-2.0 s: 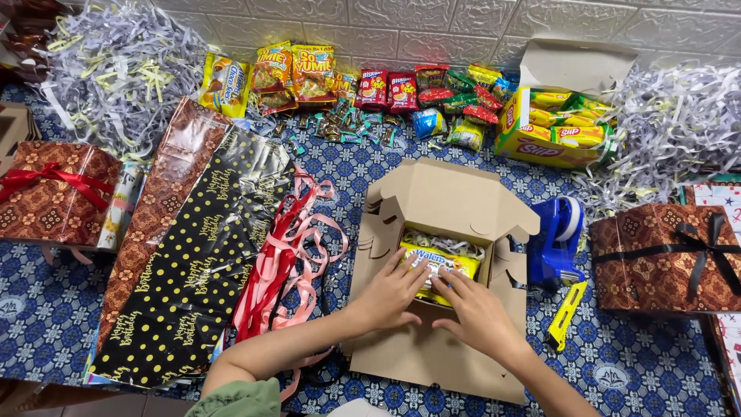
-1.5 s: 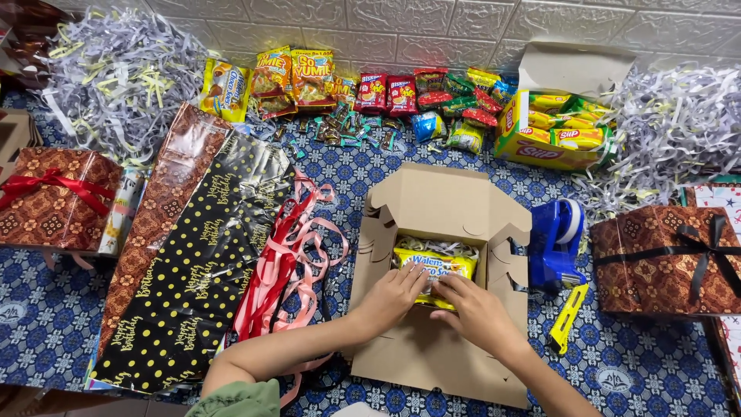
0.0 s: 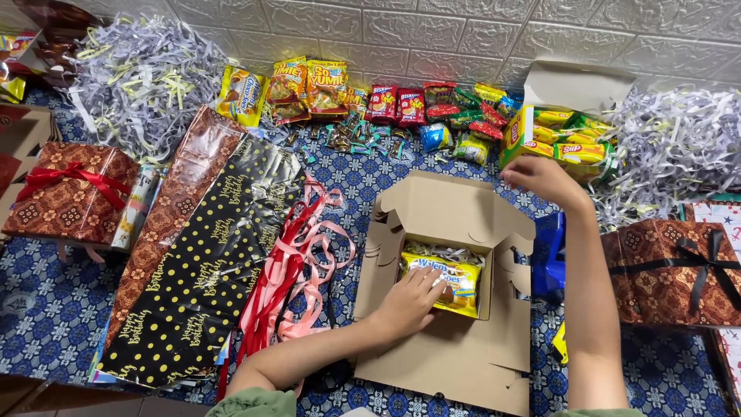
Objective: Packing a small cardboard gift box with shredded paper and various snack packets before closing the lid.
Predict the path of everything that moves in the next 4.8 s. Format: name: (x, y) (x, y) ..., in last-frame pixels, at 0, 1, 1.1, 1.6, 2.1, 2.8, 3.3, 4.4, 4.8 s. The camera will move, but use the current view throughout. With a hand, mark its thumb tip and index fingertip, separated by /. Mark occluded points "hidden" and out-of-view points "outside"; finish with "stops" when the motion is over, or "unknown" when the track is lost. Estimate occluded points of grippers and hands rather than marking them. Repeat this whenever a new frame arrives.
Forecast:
small yellow-green snack packet: (471, 148) (485, 144) (488, 171) (462, 235) (466, 252) stops
right hand: (504, 173)/(502, 176) (496, 156)/(493, 139) (502, 184)/(495, 167) (463, 261)/(473, 221) (478, 261)/(471, 240) (473, 261)/(473, 246) (471, 269)/(474, 247) (463, 188)/(461, 183) (413, 138)/(413, 134)

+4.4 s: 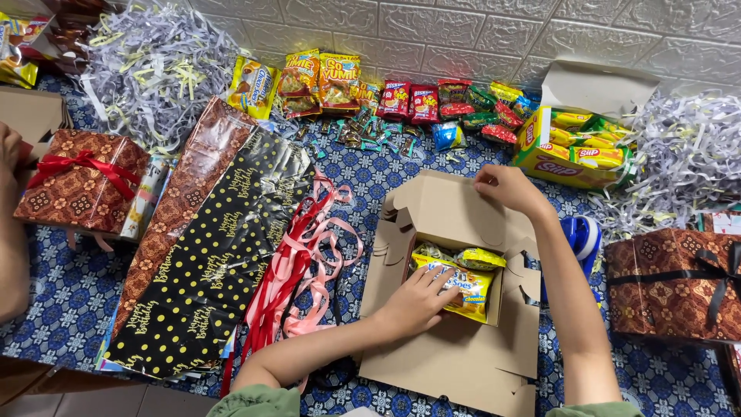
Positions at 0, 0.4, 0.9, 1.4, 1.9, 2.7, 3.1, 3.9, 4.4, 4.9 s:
red Biskuat packet: (424, 103) (424, 103) (417, 100) (421, 187) (469, 231) (427, 241) (426, 242) (432, 244) stops
yellow Siip snack packet: hidden hidden hidden hidden hidden hidden hidden (571, 125) (597, 108) (446, 245)
right hand: (475, 189)/(474, 185) (425, 136)/(425, 132) (431, 94)/(427, 99) (426, 180)/(423, 154) (465, 248)/(482, 222) (444, 245)/(438, 234) (439, 243)/(441, 244) (556, 136)/(555, 129) (605, 101)/(612, 99) (451, 235)/(442, 228)

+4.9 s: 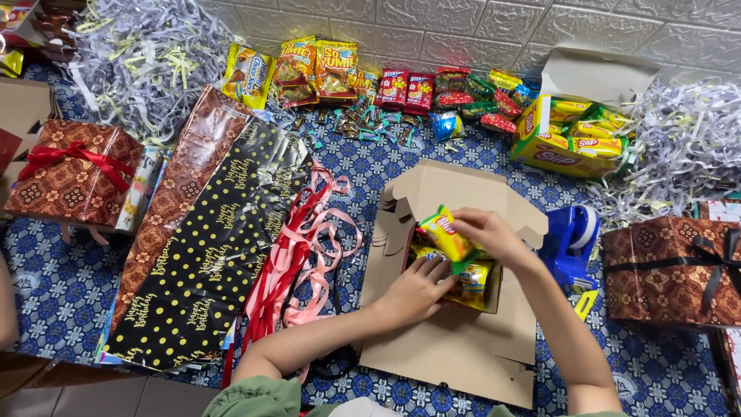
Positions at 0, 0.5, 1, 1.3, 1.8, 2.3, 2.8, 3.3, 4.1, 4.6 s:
yellow Choco Soes packet: (456, 281) (458, 282) (455, 286) (458, 285) (456, 290) (457, 284) (454, 281) (456, 280) (433, 277) (432, 278)
red Biskuat packet: (433, 232) (433, 232) (433, 232) (433, 232) (433, 232) (433, 232) (433, 232) (433, 232) (451, 236) (449, 234)
yellow Siip snack packet: (446, 234) (432, 234) (430, 234) (431, 238) (423, 245) (429, 244) (431, 246) (435, 247) stops
left hand: (444, 305)/(456, 277) (441, 303)/(455, 275) (446, 302)/(457, 274) (448, 303)/(456, 274) (447, 303)/(451, 278) (446, 304)/(456, 274) (439, 302)/(455, 275) (461, 301)/(455, 268) (443, 235)/(445, 229) (444, 238)/(452, 232)
right hand: (451, 223)/(442, 217) (432, 230)/(430, 218) (430, 233)/(433, 219) (439, 242)/(441, 228) (427, 247)/(424, 239) (440, 236)/(439, 231) (445, 235)/(446, 236) (484, 240)/(482, 233) (435, 271)/(437, 253) (441, 282)/(437, 254)

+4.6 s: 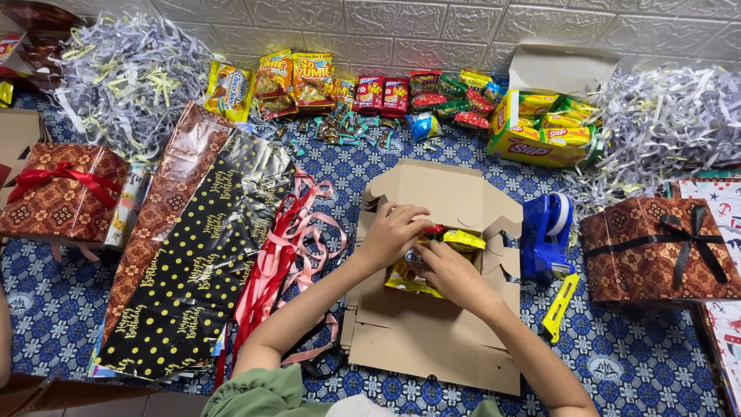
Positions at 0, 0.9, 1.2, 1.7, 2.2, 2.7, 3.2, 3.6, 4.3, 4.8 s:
red Biskuat packet: (430, 229) (415, 229) stops
handful of teal-brown candies: (380, 136) (380, 136) (380, 136) (380, 136) (380, 136) (380, 136) (357, 133) (372, 131) (407, 226) (428, 246)
left hand: (421, 231)/(428, 225) (391, 253)/(390, 225) (385, 254)/(386, 227) stops
right hand: (421, 274)/(416, 247) (421, 264)/(405, 251) (414, 269)/(403, 265) (447, 261)/(441, 260) (403, 281)/(411, 270) (384, 195)/(378, 200) (335, 147)/(343, 127) (363, 134)/(361, 131) (415, 242)/(406, 236) (456, 262)/(427, 259)

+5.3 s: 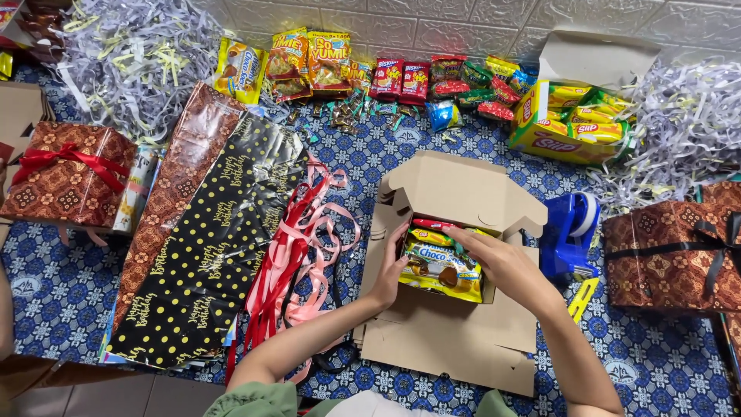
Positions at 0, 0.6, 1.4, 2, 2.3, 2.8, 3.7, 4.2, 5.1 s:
handful of teal-brown candies: (452, 240) (429, 262) (424, 254) (424, 254) (424, 254) (424, 254) (424, 254) (424, 254) hidden
handful of teal-brown candies: hidden hidden (404, 111) (405, 115) (405, 116) (408, 103) (434, 270) (442, 280) (424, 279)
right hand: (474, 256)/(443, 229) (432, 276)/(431, 267) (409, 151)/(403, 144) (403, 126)/(402, 123) (394, 126)/(404, 121) (408, 120)/(400, 113) (433, 277)/(421, 262) (450, 279)/(448, 270) (419, 264)/(426, 262)

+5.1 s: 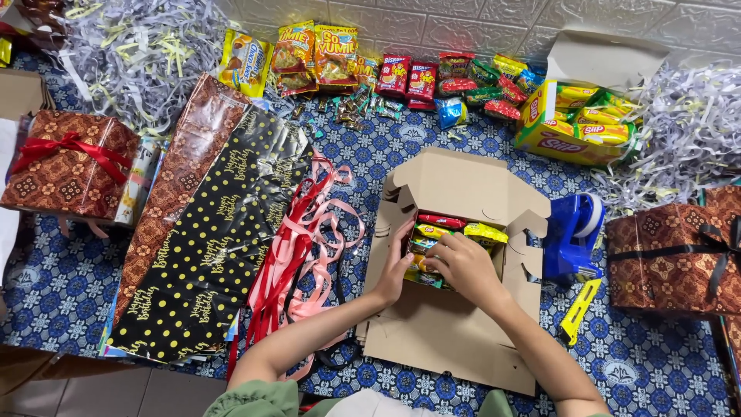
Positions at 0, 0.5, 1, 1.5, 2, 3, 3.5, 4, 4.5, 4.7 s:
right hand: (426, 260)/(433, 258) (428, 251)/(425, 247) (432, 240)/(428, 237) (425, 252)/(431, 249) (430, 245)/(434, 246) (449, 246)/(448, 245) (482, 252)/(487, 253) (476, 278)/(477, 275) (473, 272)/(480, 270) (476, 290)/(478, 285)

